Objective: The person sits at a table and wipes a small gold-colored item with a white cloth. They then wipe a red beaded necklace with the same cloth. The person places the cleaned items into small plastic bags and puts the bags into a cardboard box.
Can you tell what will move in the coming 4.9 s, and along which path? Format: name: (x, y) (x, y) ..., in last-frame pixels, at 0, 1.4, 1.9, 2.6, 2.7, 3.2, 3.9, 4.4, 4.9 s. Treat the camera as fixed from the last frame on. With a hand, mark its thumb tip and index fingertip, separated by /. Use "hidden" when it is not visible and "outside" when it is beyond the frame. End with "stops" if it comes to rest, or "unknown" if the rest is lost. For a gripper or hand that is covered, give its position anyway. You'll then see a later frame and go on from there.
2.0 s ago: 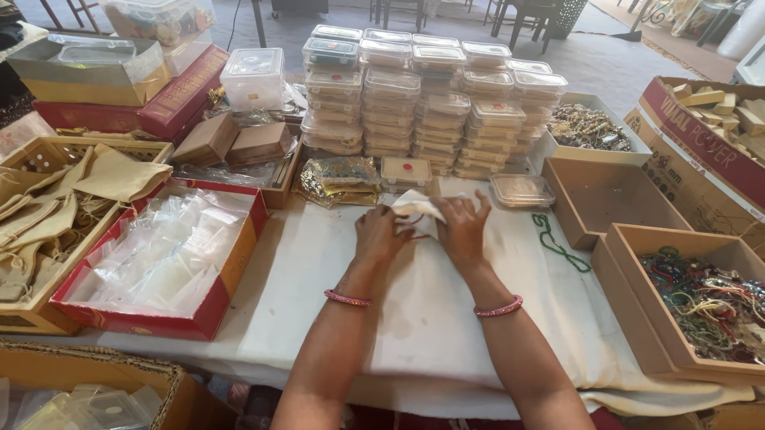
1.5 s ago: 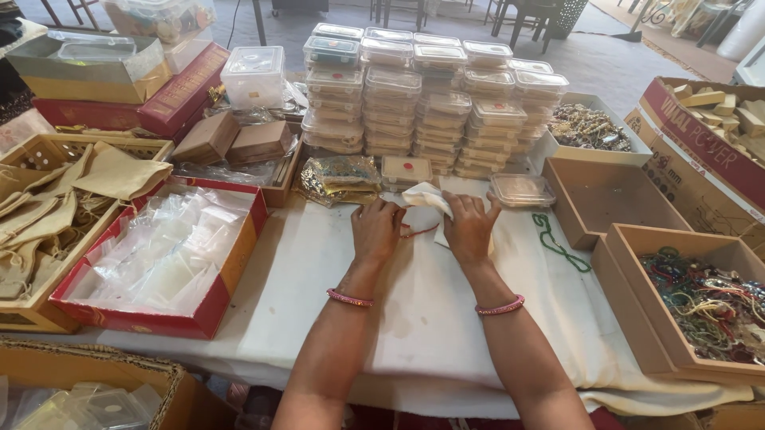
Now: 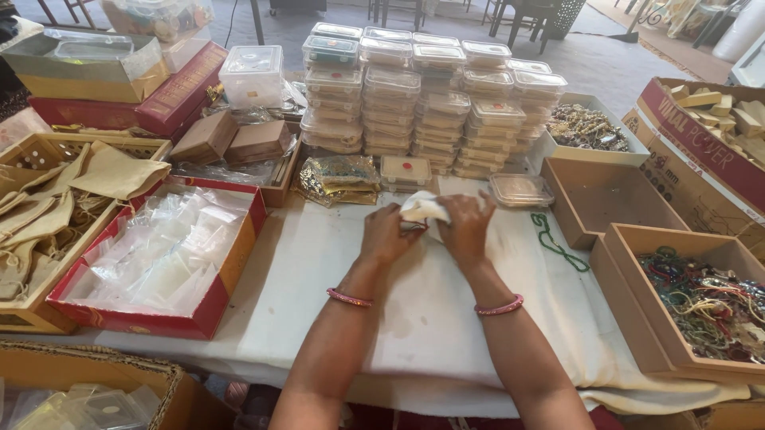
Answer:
white cloth: (423, 210) (459, 221) (434, 219) (398, 211) (423, 221) (467, 210) (444, 230) (420, 219) (419, 225)
red beaded necklace with gold pendant: (412, 225) (418, 222) (391, 230) (450, 226) (447, 225) (415, 227) (409, 217) (412, 218) (406, 221)
left hand: (422, 225)/(415, 211) (383, 210)/(383, 219) (381, 225)/(374, 223) (384, 227)/(374, 223) (383, 226)/(373, 222) (385, 224)/(373, 221) (396, 206)/(395, 206) (418, 222)/(418, 215) (412, 220)/(411, 211)
right hand: (439, 212)/(438, 199) (463, 213)/(481, 195) (402, 238)/(405, 216) (397, 234)/(396, 207) (392, 243)/(390, 220) (448, 220)/(459, 207) (452, 218)/(443, 206) (427, 215)/(423, 200) (418, 220)/(413, 204)

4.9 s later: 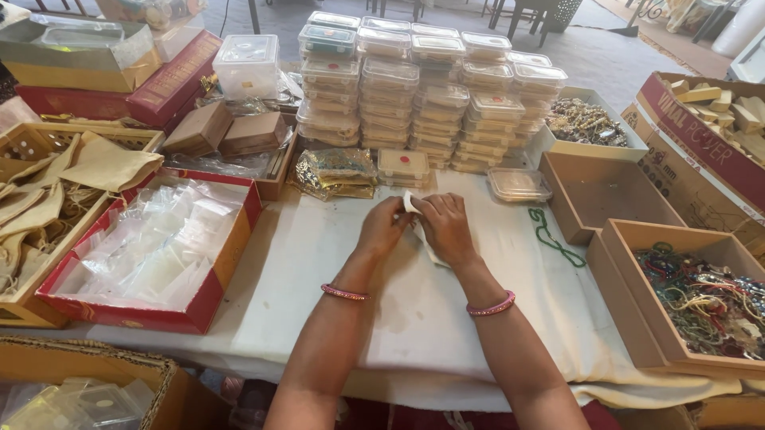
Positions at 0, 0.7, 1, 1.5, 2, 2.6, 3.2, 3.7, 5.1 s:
white cloth: (420, 219) (432, 212) (428, 212) (439, 222) (421, 236) (463, 229) stops
red beaded necklace with gold pendant: (406, 215) (422, 218) (414, 223) (389, 210) (393, 218) (395, 218) (407, 221) (410, 214) (411, 216)
left hand: (412, 214)/(411, 205) (412, 211)/(405, 201) (414, 210)/(411, 207) (382, 186)/(391, 187) (389, 194)/(396, 200) (394, 192)/(408, 197) (408, 204)/(415, 204) (409, 206)/(413, 198) (406, 207)/(408, 208)
right hand: (418, 214)/(414, 197) (440, 202)/(437, 189) (432, 206)/(426, 193) (444, 208)/(440, 194) (422, 223)/(414, 205) (408, 213)/(408, 209) (415, 206)/(417, 202) (420, 203)/(419, 202) (424, 209)/(428, 199)

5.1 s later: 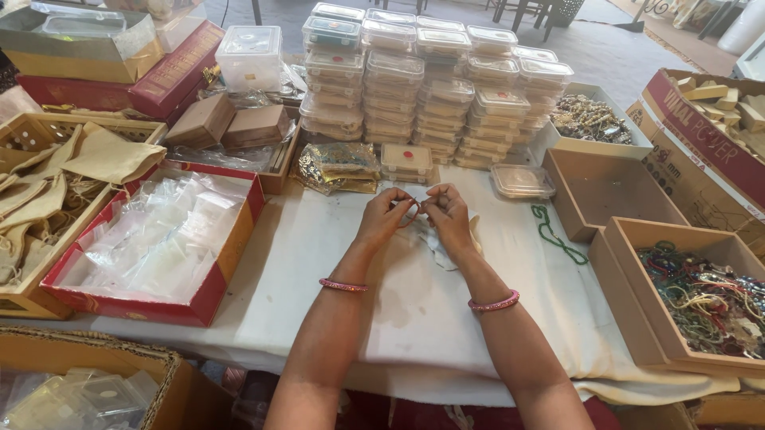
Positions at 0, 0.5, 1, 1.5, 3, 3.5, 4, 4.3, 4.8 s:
white cloth: (435, 239) (435, 239) (435, 239) (432, 198) (437, 235) stops
right hand: (427, 204)/(431, 194) (417, 208)/(413, 198) (419, 212)/(417, 197) (416, 213)/(418, 209) (419, 202)/(421, 202) (419, 202)/(423, 201) (417, 211)/(417, 206) (413, 211)/(413, 201) (418, 204)/(416, 199)

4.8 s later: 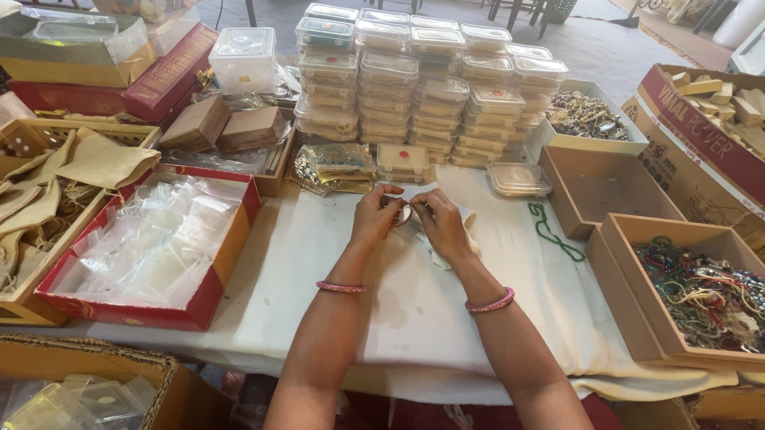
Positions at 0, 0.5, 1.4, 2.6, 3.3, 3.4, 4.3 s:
red beaded necklace with gold pendant: (402, 213) (393, 212) (398, 225) (405, 223) (411, 220) (410, 220) (418, 209)
left hand: (400, 201)/(402, 194) (377, 189)/(382, 190) (386, 199)/(396, 194) (409, 213)/(407, 210) (410, 215)/(414, 210) (404, 212)/(411, 205) (412, 209)/(418, 199)
right hand: (415, 205)/(414, 201) (410, 214)/(411, 214) (408, 216)/(407, 209) (419, 200)/(416, 197) (429, 198)/(429, 198) stops

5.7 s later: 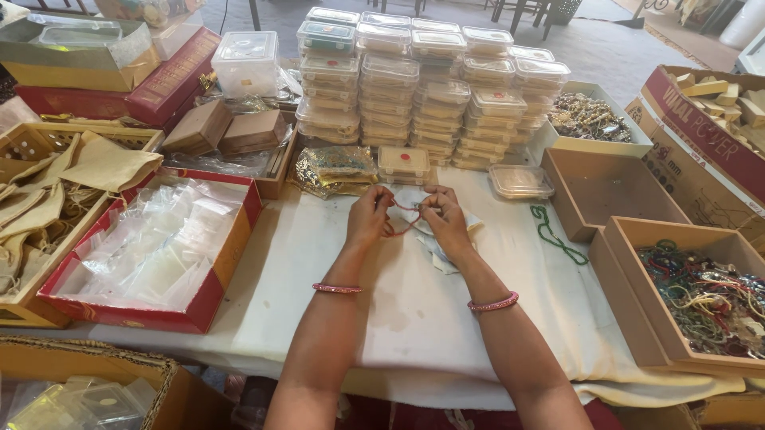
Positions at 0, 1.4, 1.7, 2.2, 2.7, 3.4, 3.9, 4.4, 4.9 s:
white cloth: (438, 245) (397, 210) (439, 201) (404, 209) (392, 197) (387, 200) (456, 196) (474, 217) (474, 217)
red beaded necklace with gold pendant: (404, 219) (375, 214) (397, 217) (373, 217) (378, 219) (438, 216) (408, 218) (401, 215) (402, 214)
left hand: (389, 197)/(390, 197) (372, 215)/(365, 206) (366, 211)/(363, 205) (366, 212)/(363, 205) (376, 213)/(367, 210) (375, 217)/(367, 211) (376, 215)/(366, 212) (388, 186)/(390, 191) (401, 202)/(402, 202)
right hand: (421, 208)/(420, 210) (397, 230)/(381, 215) (444, 217)/(436, 209) (417, 231)/(396, 216) (412, 216)/(401, 193) (388, 231)/(388, 209) (448, 215)/(456, 203) (412, 214)/(412, 205) (404, 217)/(404, 211)

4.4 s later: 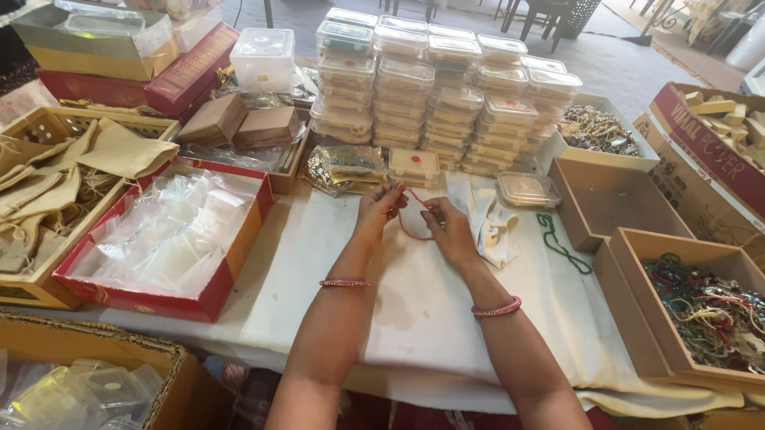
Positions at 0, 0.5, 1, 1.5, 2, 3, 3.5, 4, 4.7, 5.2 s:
left hand: (401, 186)/(403, 190) (413, 202)/(414, 202) (421, 204)/(420, 220) (390, 179)/(400, 184) (414, 198)/(413, 212) (417, 216)/(415, 213) (407, 200)/(408, 205) (407, 205)/(401, 210) (418, 210)/(418, 214) (413, 207)/(409, 203)
right hand: (424, 214)/(424, 205) (416, 217)/(417, 211) (427, 205)/(436, 207) (414, 220)/(416, 212) (423, 208)/(425, 203) (424, 216)/(428, 212) (420, 215)/(425, 210) (411, 229)/(409, 225) (420, 217)/(415, 196) (418, 215)/(416, 198)

